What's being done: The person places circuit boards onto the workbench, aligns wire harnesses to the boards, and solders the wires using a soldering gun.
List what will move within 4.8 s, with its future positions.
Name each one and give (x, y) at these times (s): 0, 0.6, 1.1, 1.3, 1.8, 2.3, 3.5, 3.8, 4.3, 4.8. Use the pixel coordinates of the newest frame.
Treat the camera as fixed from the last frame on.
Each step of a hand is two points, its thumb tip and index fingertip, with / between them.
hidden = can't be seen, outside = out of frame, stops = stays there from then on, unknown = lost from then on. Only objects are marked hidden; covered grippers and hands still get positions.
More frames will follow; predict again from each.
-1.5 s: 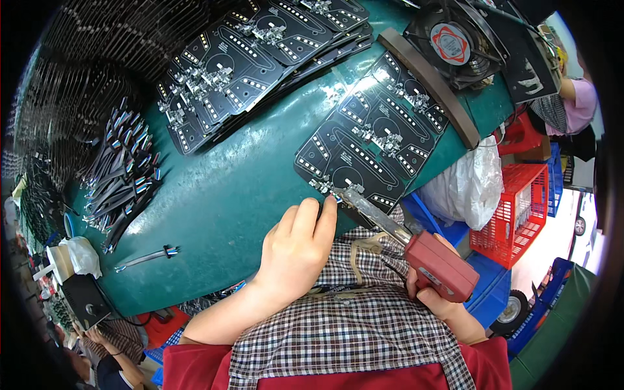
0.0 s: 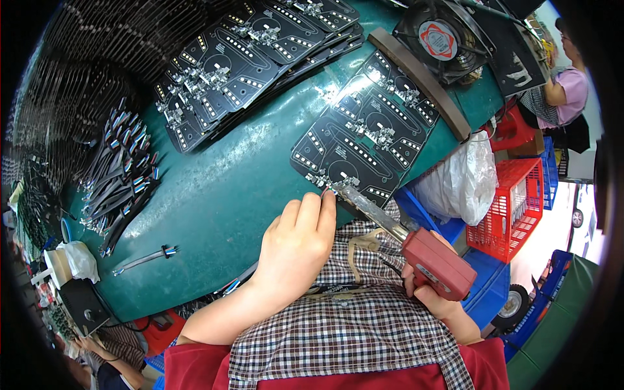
red soldering gun: (427, 256) (428, 257) (426, 260) (425, 260) (431, 265) (425, 268) (433, 217) (431, 196) (460, 210) (480, 243)
black sleeved wire harness: (326, 192) (327, 191) (326, 194) (327, 194) (326, 193) (325, 194) (301, 230) (301, 230) (301, 230) hidden
black sleeved wire harness: (145, 258) (145, 258) (145, 258) (145, 258) (145, 258) (145, 258) (145, 258) (145, 258) (153, 254) (385, 150)
left hand: (311, 228)/(326, 192) (319, 224)/(324, 192) (319, 227)/(327, 195) (319, 226)/(327, 194) (319, 223)/(326, 196) (319, 225)/(327, 194) (315, 192)/(306, 142) (330, 197)/(316, 151) (167, 254)/(155, 244) (374, 179)/(378, 161)
right hand: (409, 293)/(421, 233) (404, 293)/(422, 235) (406, 296)/(421, 238) (401, 296)/(420, 238) (406, 300)/(422, 245) (397, 301)/(420, 252) (370, 230)/(415, 209) (379, 211)/(444, 190) (421, 230)/(457, 202) (454, 274)/(474, 219)

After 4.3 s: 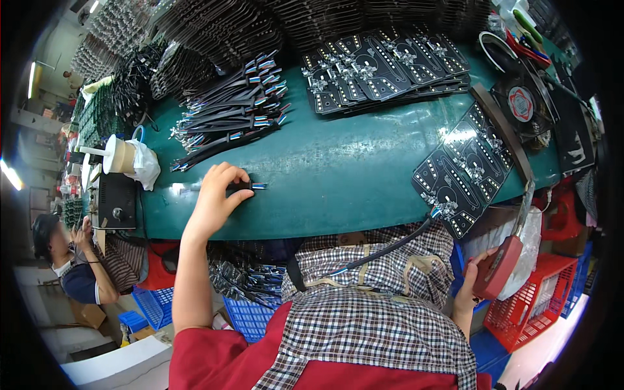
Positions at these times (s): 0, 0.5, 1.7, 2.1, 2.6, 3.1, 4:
red soldering gun: (503, 258) (514, 285) (498, 276) (497, 275) (506, 268) (500, 270) (499, 272)
black sleeved wire harness: (234, 186) (468, 172) (464, 178) stops
left hand: (246, 193)/(241, 179) (453, 195)/(460, 182) (439, 205)/(460, 179) stops
right hand: (467, 266)/(503, 251) (487, 303)/(514, 265) (472, 295)/(483, 271) (472, 295)/(486, 266) (484, 287)/(498, 257) (476, 289)/(487, 264) (475, 292)/(488, 265)

